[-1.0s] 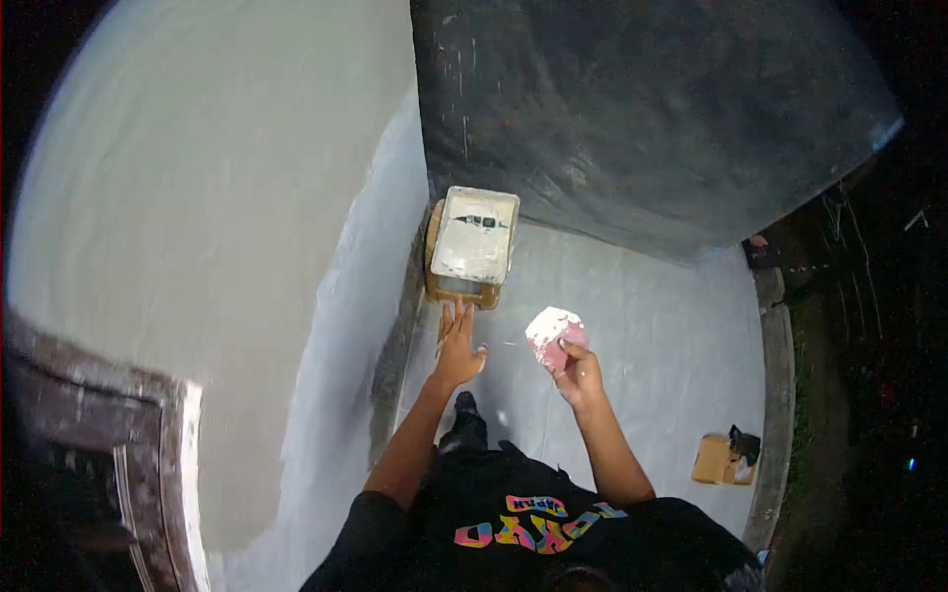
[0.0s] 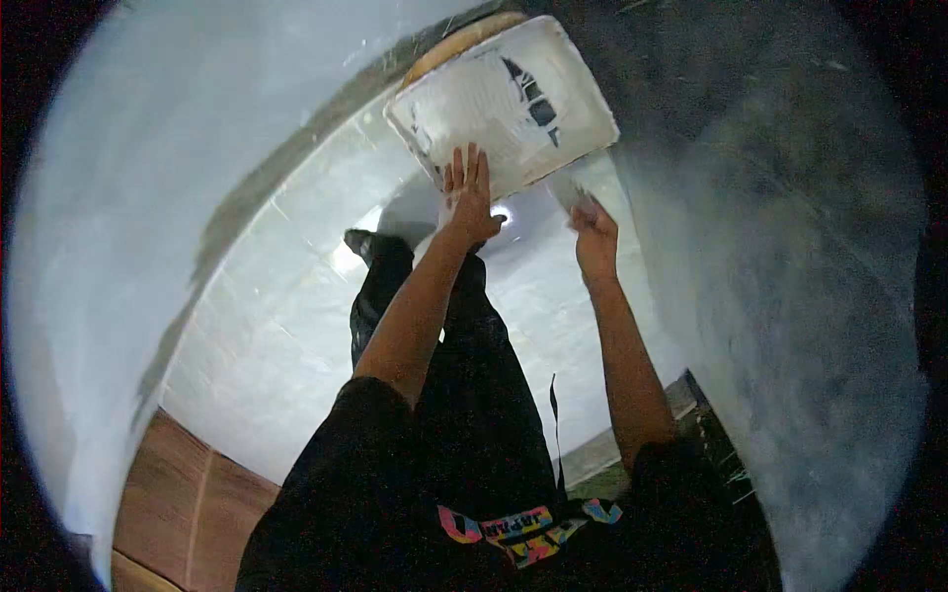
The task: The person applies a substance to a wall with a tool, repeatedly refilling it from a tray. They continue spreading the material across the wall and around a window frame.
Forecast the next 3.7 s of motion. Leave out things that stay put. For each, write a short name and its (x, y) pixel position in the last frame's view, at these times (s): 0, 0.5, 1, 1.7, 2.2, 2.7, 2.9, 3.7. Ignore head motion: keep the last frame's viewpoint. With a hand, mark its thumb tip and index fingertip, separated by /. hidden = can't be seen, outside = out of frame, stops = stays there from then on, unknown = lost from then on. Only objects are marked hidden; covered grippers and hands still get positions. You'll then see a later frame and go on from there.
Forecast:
pink plastic putty scraper: (573, 197) (527, 191) (549, 215) (569, 212) (564, 221) (588, 241) (572, 169) (562, 82)
left hand: (501, 219)/(480, 151) (495, 200)/(481, 142) (495, 198)/(478, 141) (495, 198)/(478, 139) (495, 192)/(476, 136) (490, 197)/(477, 141) stops
right hand: (569, 216)/(576, 189) (541, 207)/(520, 179) (563, 233)/(543, 210) (571, 221)/(571, 208) (567, 219)/(570, 208) (594, 244)/(598, 233) (581, 172)/(582, 157) (557, 83)/(556, 67)

